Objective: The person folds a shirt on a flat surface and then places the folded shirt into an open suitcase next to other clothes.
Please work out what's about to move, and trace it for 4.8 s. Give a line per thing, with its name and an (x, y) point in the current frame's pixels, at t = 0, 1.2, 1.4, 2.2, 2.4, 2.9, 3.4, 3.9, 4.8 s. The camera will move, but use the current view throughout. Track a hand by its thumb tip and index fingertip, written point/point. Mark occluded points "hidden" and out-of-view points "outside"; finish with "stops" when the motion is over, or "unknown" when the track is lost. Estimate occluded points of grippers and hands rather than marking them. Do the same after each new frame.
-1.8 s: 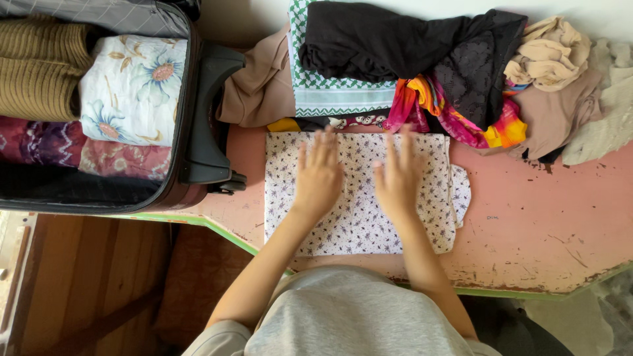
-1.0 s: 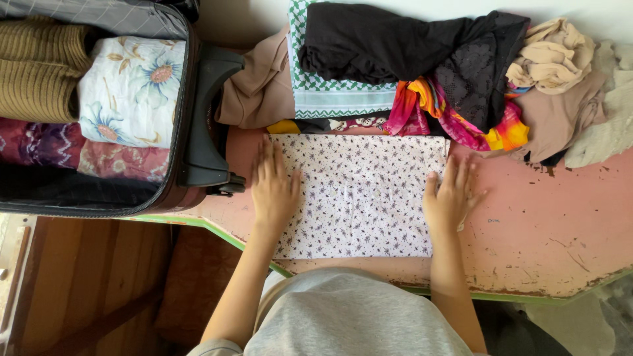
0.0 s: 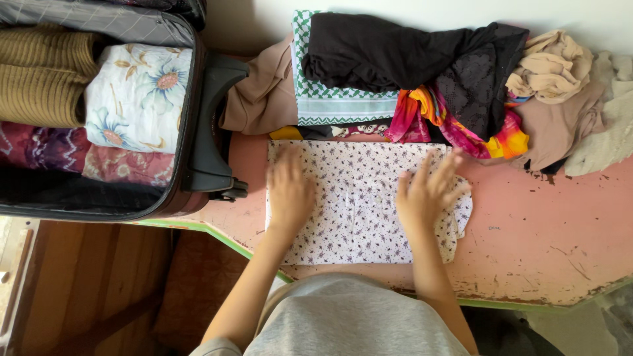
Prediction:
left hand: (309, 176)/(291, 152) (355, 217)/(355, 186) (338, 215)/(332, 183) (345, 223)/(343, 191) (326, 230)/(315, 194) (346, 198)/(343, 170) (301, 197)/(285, 168) (349, 177)/(347, 147) (352, 188)/(352, 158)
right hand: (408, 173)/(432, 152) (356, 211)/(357, 182) (368, 213)/(383, 182) (351, 217)/(358, 188) (396, 210)/(414, 182) (366, 189)/(374, 162) (415, 195)/(429, 170) (351, 175)/(351, 147) (361, 179)/(368, 153)

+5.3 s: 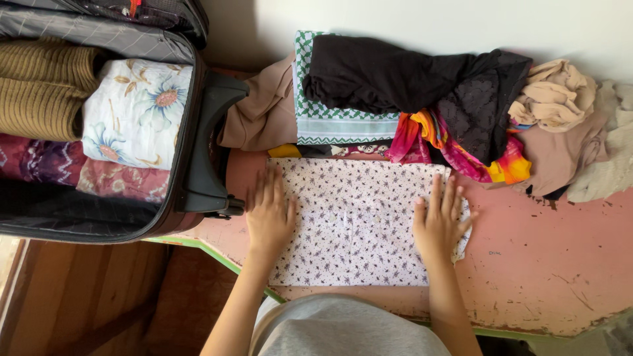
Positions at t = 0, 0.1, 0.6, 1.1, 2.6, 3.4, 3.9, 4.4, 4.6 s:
left hand: (292, 195)/(275, 166) (295, 191)/(274, 165) (338, 216)/(332, 184) (327, 205)/(322, 176) (297, 233)/(289, 204) (303, 257)/(295, 226) (349, 237)/(351, 206) (315, 240)/(303, 210) (350, 231)/(351, 199)
right hand: (415, 198)/(434, 174) (420, 197)/(441, 174) (362, 211)/(369, 184) (386, 197)/(401, 172) (415, 231)/(428, 205) (408, 245)/(423, 217) (352, 234)/(355, 205) (408, 225)/(431, 199) (356, 226)/(360, 197)

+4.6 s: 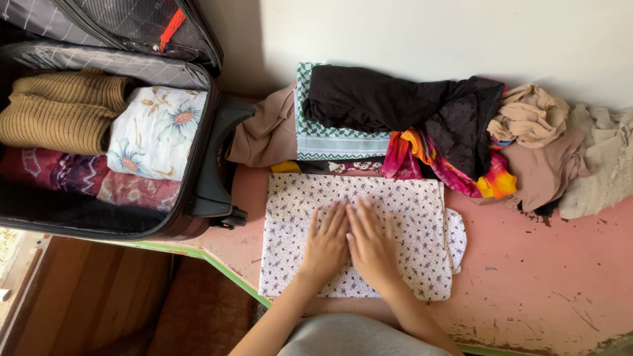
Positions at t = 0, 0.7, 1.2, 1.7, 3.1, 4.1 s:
left hand: (346, 237)/(348, 207) (320, 226)/(317, 198) (302, 219)/(287, 191) (343, 209)/(341, 181) (323, 207)/(319, 182) (343, 255)/(340, 225)
right hand: (352, 231)/(356, 204) (362, 224)/(370, 197) (407, 219)/(420, 194) (347, 207)/(350, 182) (385, 199)/(403, 179) (343, 247)/(341, 220)

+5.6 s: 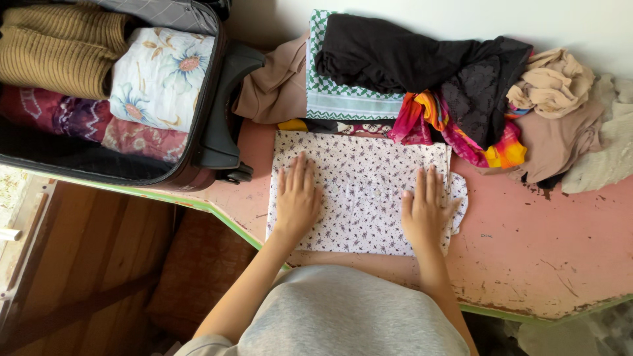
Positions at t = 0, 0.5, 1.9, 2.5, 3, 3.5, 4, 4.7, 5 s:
left hand: (320, 186)/(308, 158) (357, 172)/(357, 146) (305, 167)/(295, 139) (347, 190)/(347, 162) (319, 179)/(321, 158) (341, 209)/(333, 173) (347, 197)/(342, 172) (318, 177)/(302, 152) (346, 175)/(346, 145)
right hand: (406, 192)/(421, 169) (364, 171)/(364, 145) (416, 175)/(429, 151) (363, 192)/(371, 167) (387, 189)/(403, 165) (395, 201)/(410, 173) (359, 193)/(373, 166) (388, 178)/(406, 155) (350, 173)/(350, 146)

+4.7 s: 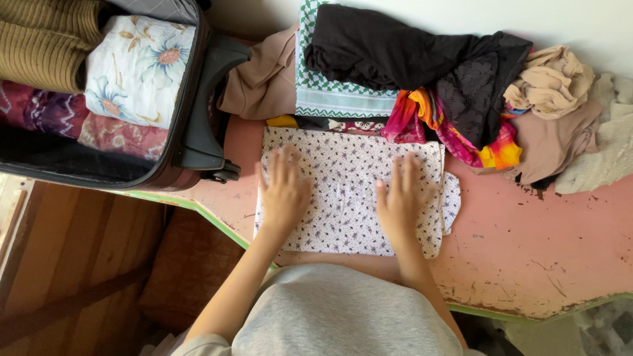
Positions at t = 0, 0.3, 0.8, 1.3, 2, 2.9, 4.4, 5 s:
left hand: (308, 178)/(290, 151) (337, 175)/(336, 145) (305, 159)/(302, 131) (289, 181)/(271, 159) (278, 181)/(264, 180) (357, 203)/(356, 184) (326, 202)/(333, 171) (344, 188)/(340, 157)
right hand: (380, 179)/(398, 155) (341, 173)/(341, 145) (405, 174)/(422, 149) (404, 176)/(423, 149) (330, 211)/(333, 180) (388, 185)/(371, 174) (386, 184)/(385, 172) (351, 179)/(353, 152)

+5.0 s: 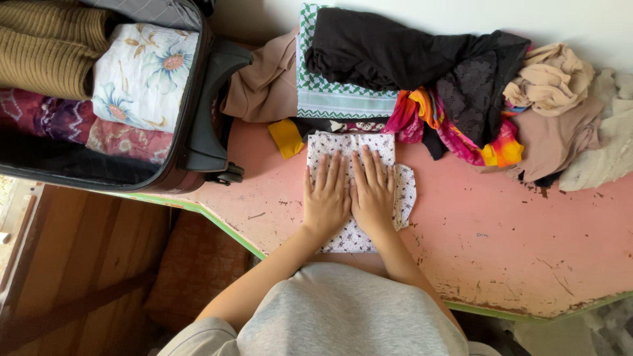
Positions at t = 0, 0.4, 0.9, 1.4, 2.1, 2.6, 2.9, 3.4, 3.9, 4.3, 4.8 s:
left hand: (346, 188)/(342, 157) (344, 193)/(317, 156) (341, 200)/(331, 183) (341, 212)/(364, 198) (305, 189)/(282, 173) (315, 188)/(301, 171) (358, 213)/(356, 180) (372, 192)/(359, 171) (383, 165)/(373, 161) (380, 162)/(372, 158) (355, 198)/(360, 182)
right hand: (353, 179)/(355, 152) (363, 185)/(371, 157) (362, 185)/(370, 158) (442, 181)/(382, 163) (398, 187)/(395, 185) (406, 196)/(429, 176) (359, 204)/(361, 175) (430, 180)/(431, 166) (416, 166)/(417, 163) (418, 165)/(421, 166) (379, 198)/(395, 171)

